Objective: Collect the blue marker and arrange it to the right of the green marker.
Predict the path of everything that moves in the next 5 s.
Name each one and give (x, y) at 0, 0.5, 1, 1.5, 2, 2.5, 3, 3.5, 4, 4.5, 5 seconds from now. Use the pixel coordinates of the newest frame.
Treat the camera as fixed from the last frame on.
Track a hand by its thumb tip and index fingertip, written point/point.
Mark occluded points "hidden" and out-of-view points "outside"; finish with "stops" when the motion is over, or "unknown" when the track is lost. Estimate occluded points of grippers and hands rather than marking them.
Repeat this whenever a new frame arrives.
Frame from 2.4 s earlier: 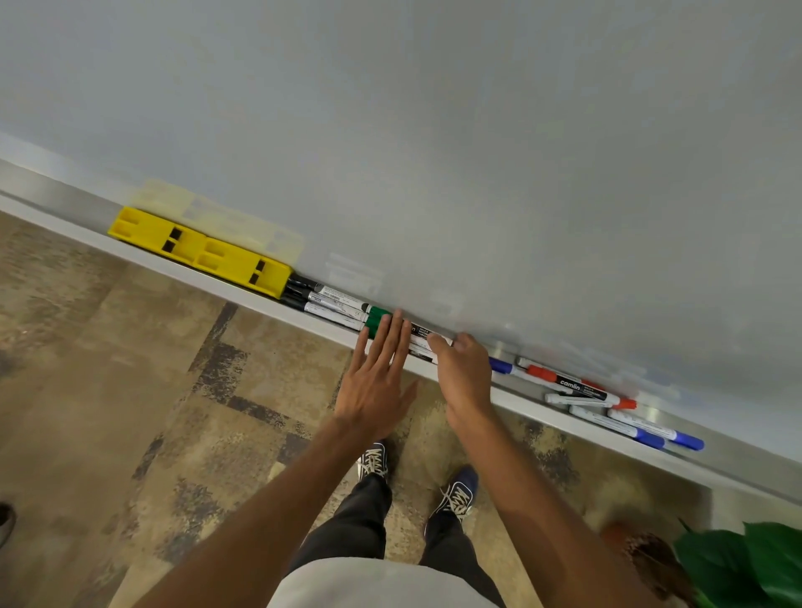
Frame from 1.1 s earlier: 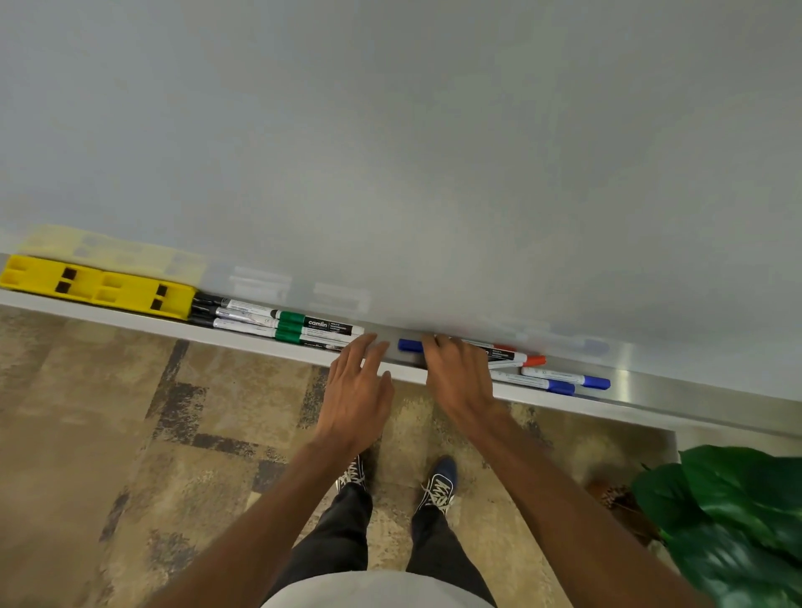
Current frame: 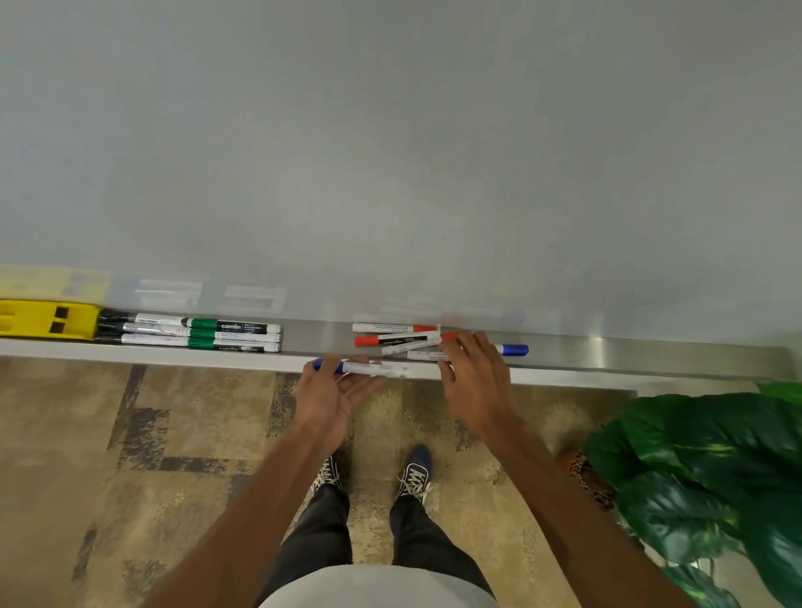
blue-capped white marker: (360, 369) (401, 388) (418, 393) (435, 394) (453, 376) (452, 376) (446, 377) (433, 384) (408, 383) (355, 391) (326, 409)
blue-capped white marker: (449, 357) (449, 357) (462, 359) (480, 352) (462, 365) (455, 366) (448, 366) (436, 372) (410, 374) (361, 382) (334, 398)
blue-capped white marker: (485, 350) (485, 350) (485, 350) (485, 350) (485, 350) (485, 350) (490, 343) (496, 350) (416, 360) (368, 369) (340, 385)
left hand: (340, 358)/(344, 353) (376, 368)/(382, 370) (394, 372)/(396, 371) (411, 371)/(416, 370) (437, 363)/(434, 347) (432, 355)/(419, 332) (427, 356)/(415, 334) (415, 363)/(404, 337) (388, 366)/(378, 340) (353, 361)/(331, 340) (323, 379)/(302, 361)
right hand: (448, 363)/(446, 347) (464, 371)/(454, 352) (475, 375)/(464, 352) (473, 360)/(478, 345) (471, 371)/(471, 363) (462, 370)/(459, 363) (508, 370)/(486, 349) (492, 362)/(499, 348) (425, 372)/(431, 366) (386, 363)/(387, 366) (415, 366)/(398, 345)

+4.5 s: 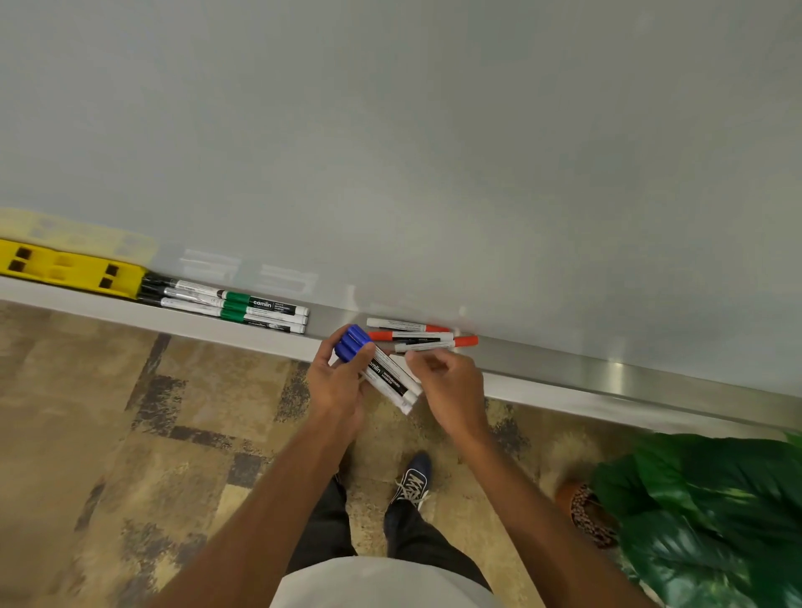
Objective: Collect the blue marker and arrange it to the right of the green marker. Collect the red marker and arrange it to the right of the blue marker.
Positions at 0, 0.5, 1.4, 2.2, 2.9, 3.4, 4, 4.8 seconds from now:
blue-capped white marker: (373, 380) (346, 393) (348, 397) (388, 400) (371, 375) (342, 351) (349, 337) (345, 336)
blue-capped white marker: (380, 372) (351, 384) (353, 388) (395, 392) (376, 367) (346, 343) (349, 326) (347, 326)
blue-capped white marker: (387, 361) (357, 374) (359, 377) (402, 382) (383, 356) (351, 330) (350, 316) (349, 316)
red-capped white marker: (436, 343) (437, 349) (443, 348) (505, 365) stops
red-capped white marker: (410, 326) (411, 331) (425, 336) (486, 349) stops
red-capped white marker: (411, 336) (411, 340) (423, 345) (482, 355) stops
left hand: (375, 351)/(356, 328) (344, 364)/(325, 345) (347, 369)/(329, 347) (393, 371)/(377, 347) (371, 346)/(351, 324) (326, 319)/(305, 308) (359, 372)/(341, 313) (346, 378)/(336, 314)
right hand: (407, 357)/(407, 360) (433, 365)/(420, 342) (430, 339)/(418, 337) (496, 361)/(485, 344) (415, 363)/(415, 363) (366, 353)/(371, 344) (370, 330)/(374, 318) (370, 323)/(375, 339)

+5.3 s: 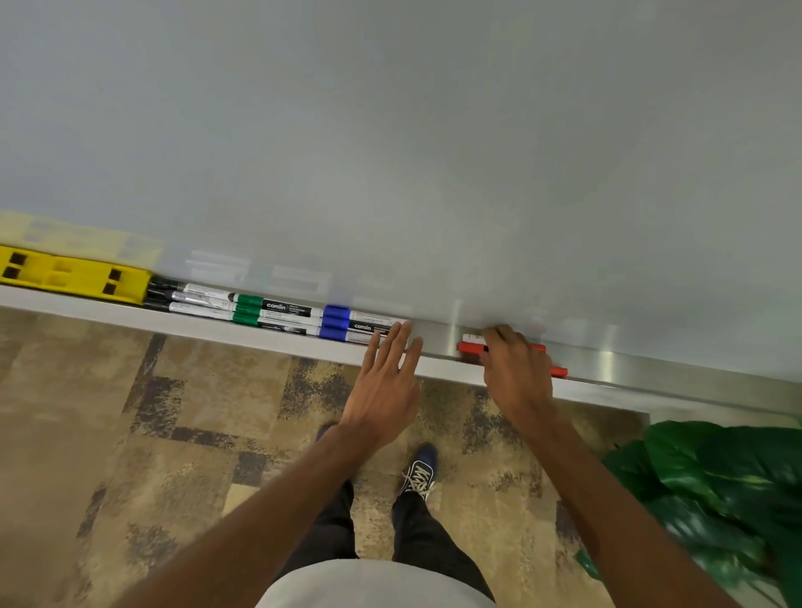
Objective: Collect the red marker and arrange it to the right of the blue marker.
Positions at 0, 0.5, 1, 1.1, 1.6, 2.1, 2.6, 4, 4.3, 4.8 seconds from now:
red-capped white marker: (525, 366) (528, 366) (512, 363) (503, 369) (475, 382) (456, 383) (472, 380) (461, 375) (460, 374) (454, 378)
red-capped white marker: (504, 343) (504, 343) (504, 343) (504, 343) (504, 343) (503, 347) (482, 366) (467, 367) (467, 364) (459, 368)
red-capped white marker: (500, 352) (500, 352) (500, 352) (500, 352) (500, 352) (500, 352) hidden (473, 354) (469, 353) (464, 356)
left hand: (417, 382)/(415, 333) (457, 380)/(466, 357) (489, 363)/(479, 358) (487, 363)/(466, 349) (491, 385)/(485, 369) (464, 379)/(465, 373) (472, 364)/(478, 357) (460, 365)/(436, 332) (465, 362)/(436, 329) (451, 350)/(428, 321)
right hand: (493, 362)/(490, 342) (537, 377)/(540, 360) (522, 378)/(520, 364) (514, 383)/(512, 367) (521, 351)/(526, 352) (514, 372)/(511, 358) (495, 381)/(496, 373) (501, 371)/(500, 368) (492, 372)/(488, 368) (485, 372)/(482, 366)

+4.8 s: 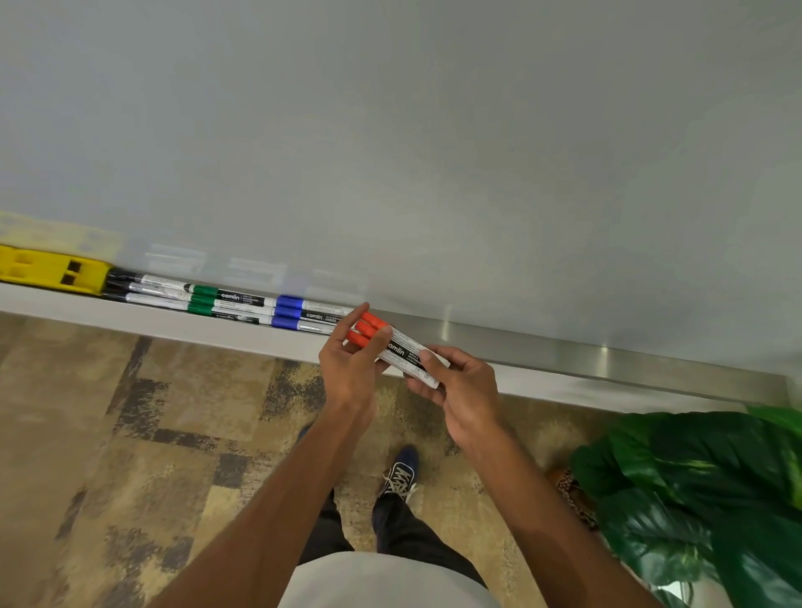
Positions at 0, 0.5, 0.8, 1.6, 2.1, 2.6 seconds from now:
red-capped white marker: (392, 361) (416, 343) (411, 340) (400, 339) (402, 341) (398, 352)
red-capped white marker: (399, 351) (419, 337) (413, 333) (402, 329) (403, 332) (400, 342)
red-capped white marker: (406, 341) (425, 327) (416, 324) (404, 319) (405, 322) (401, 331)
left hand: (390, 334)/(370, 306) (371, 323)/(350, 309) (419, 371)/(401, 318) (408, 382)/(399, 320) (397, 384)/(398, 324) (376, 349)/(346, 294)
right hand: (422, 355)/(422, 350) (446, 344)/(447, 334) (437, 334)/(437, 323) (430, 316)/(437, 321) (445, 327)/(434, 339) (411, 331)/(424, 303)

